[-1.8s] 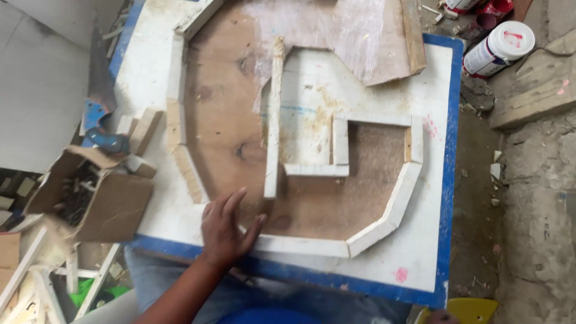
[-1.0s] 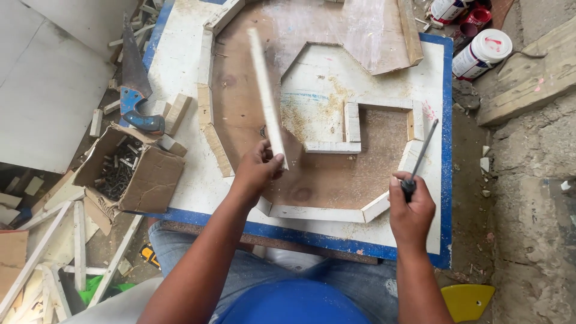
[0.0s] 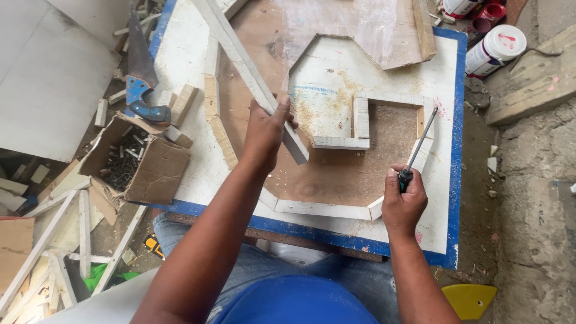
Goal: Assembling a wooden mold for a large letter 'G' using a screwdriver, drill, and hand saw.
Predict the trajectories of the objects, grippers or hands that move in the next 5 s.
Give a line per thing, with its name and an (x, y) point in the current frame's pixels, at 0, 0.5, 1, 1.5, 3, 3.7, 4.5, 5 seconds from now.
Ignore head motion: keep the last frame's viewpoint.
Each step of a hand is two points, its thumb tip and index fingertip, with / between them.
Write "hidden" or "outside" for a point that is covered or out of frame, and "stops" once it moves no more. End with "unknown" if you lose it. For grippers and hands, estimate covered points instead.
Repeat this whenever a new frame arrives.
long white wooden strip: (251, 76) (270, 83) (255, 87) (255, 88) (279, 115) (343, 111) stops
short tan wooden block: (183, 105) (183, 105) (183, 105) (183, 105) (183, 105) (183, 105) (273, 106) (297, 131)
left hand: (288, 98)/(273, 95) (288, 105)/(275, 101) (283, 112)/(270, 92) (303, 150)/(306, 132) (314, 175)/(323, 151) (351, 194)/(362, 148) (268, 102)/(260, 79) (299, 142)/(299, 118)

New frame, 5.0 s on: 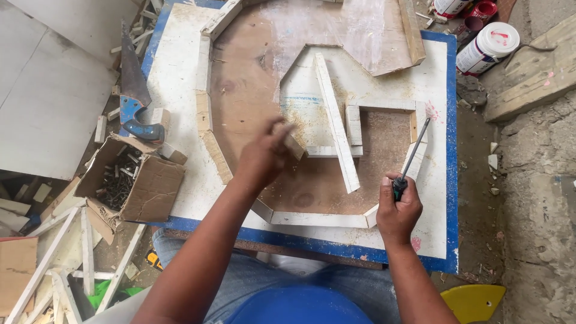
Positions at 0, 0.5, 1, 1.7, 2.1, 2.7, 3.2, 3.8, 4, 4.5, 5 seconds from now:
green-handled screwdriver: (410, 159) (411, 159) (411, 159) (411, 159) (411, 159) (409, 159) (404, 160) (398, 162) stops
short tan wooden block: (290, 142) (283, 142) (281, 148) (289, 147) (285, 140) (284, 142) (285, 140) (279, 139) (277, 137) (286, 139) (289, 138)
left hand: (292, 152)/(291, 129) (302, 157)/(304, 143) (277, 165)/(289, 150) (287, 159)/(293, 139) (297, 156)/(299, 143) (298, 157)/(298, 141) (297, 157)/(295, 138) (302, 162)/(305, 148) (297, 155)/(297, 137) (303, 159)/(267, 119) (301, 164)/(272, 116)

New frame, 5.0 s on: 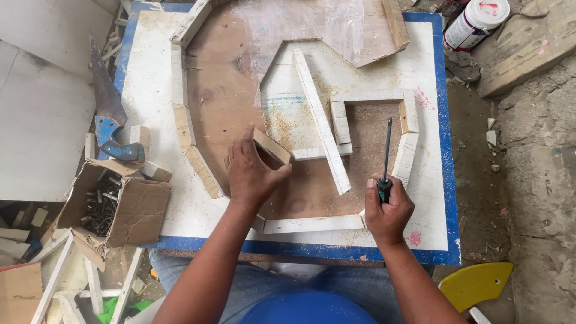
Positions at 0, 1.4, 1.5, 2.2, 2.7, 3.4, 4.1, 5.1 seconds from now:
long white wooden strip: (321, 121) (321, 121) (321, 121) (321, 121) (331, 118) (379, 94) stops
green-handled screwdriver: (386, 162) (371, 147) (377, 138) (364, 139) stops
short tan wooden block: (272, 147) (270, 153) (265, 158) (255, 164) (255, 164) (255, 164) (263, 170) (263, 150)
hand saw with blue handle: (108, 104) (108, 104) (108, 104) (106, 105) (85, 125) (283, 101) (331, 167) (331, 178)
left hand: (288, 170)/(252, 125) (287, 173)/(265, 139) (283, 178)/(261, 142) (146, 153)/(139, 147) (46, 130)/(48, 133) (272, 206)/(265, 209) (259, 171)/(268, 163) (258, 153)/(261, 148)
right hand: (375, 181)/(375, 180) (366, 171)/(377, 156) (371, 166)/(386, 146) (372, 166)/(369, 157) (345, 177)/(353, 153) (331, 183)/(296, 164) (370, 251)/(370, 220) (369, 271)/(376, 233)

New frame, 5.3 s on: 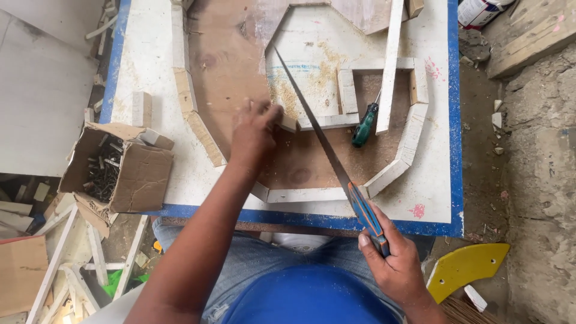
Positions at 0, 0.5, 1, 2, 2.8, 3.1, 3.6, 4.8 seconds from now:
hand saw with blue handle: (328, 151) (329, 149) (331, 147) (331, 141) (333, 140) (335, 140) (335, 138) (332, 148)
left hand: (268, 125)/(279, 117) (284, 132)/(283, 115) (283, 128)/(282, 113) (275, 127)/(245, 91) (279, 134)/(274, 103) (296, 140)/(276, 104) (296, 143)/(277, 108) (308, 130)/(286, 99)
right hand: (362, 241)/(372, 203) (364, 237)/(371, 200) (364, 236)/(372, 201) (362, 226)/(369, 197) (364, 225)/(368, 196) (362, 227)/(368, 197) (362, 226)/(368, 196) (354, 228)/(359, 193)

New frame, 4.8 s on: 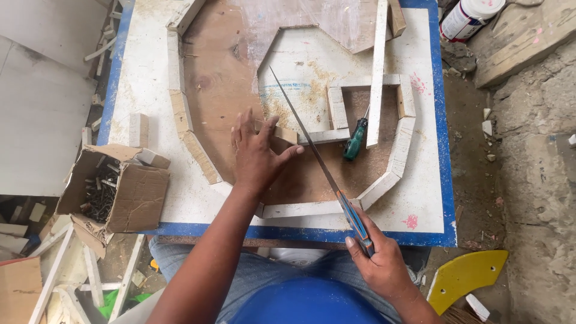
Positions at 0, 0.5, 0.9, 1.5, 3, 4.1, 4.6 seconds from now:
short tan wooden block: (279, 133) (286, 138) (289, 138) (296, 138) (297, 140) (290, 137) (295, 137)
hand saw with blue handle: (322, 165) (314, 167) (316, 166) (323, 171) (318, 161) (303, 133) (305, 132)
left hand: (301, 146)/(278, 116) (292, 134)/(281, 136) (294, 129)/(282, 135) (299, 130)/(283, 138) (299, 131)/(284, 139) (280, 111)/(274, 107) (266, 101)/(257, 113)
right hand: (348, 241)/(353, 206) (341, 244)/(345, 207) (346, 243)/(350, 206) (356, 252)/(360, 215) (352, 230)/(351, 197) (332, 208)/(328, 178) (328, 208)/(329, 172)

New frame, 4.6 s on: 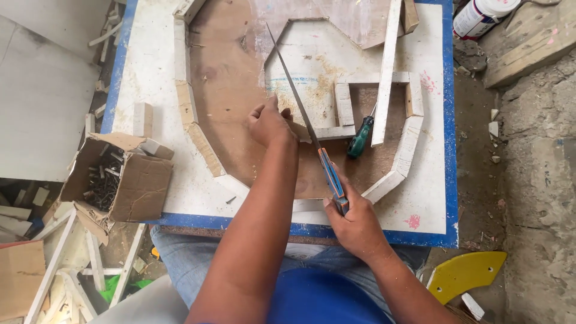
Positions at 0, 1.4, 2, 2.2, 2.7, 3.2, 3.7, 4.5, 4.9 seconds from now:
short tan wooden block: (299, 131) (310, 134) stops
hand saw with blue handle: (310, 128) (325, 147) (310, 114) (328, 146) (324, 134) (314, 120) (312, 117) (340, 170) (349, 190)
left hand: (271, 94)/(262, 105) (273, 111)/(272, 108) (273, 111)/(271, 109) (275, 110)/(272, 109) (275, 114)/(272, 110) (275, 114)/(273, 110) (274, 111)/(272, 109) (277, 109)/(274, 107) (274, 113)/(272, 111)
right hand: (330, 204)/(332, 168) (350, 220)/(352, 189) (337, 193)/(337, 166) (354, 237)/(353, 208) (350, 215)/(354, 191) (339, 197)/(343, 179) (339, 193)/(339, 172) (364, 251)/(363, 235) (377, 266)/(380, 246)

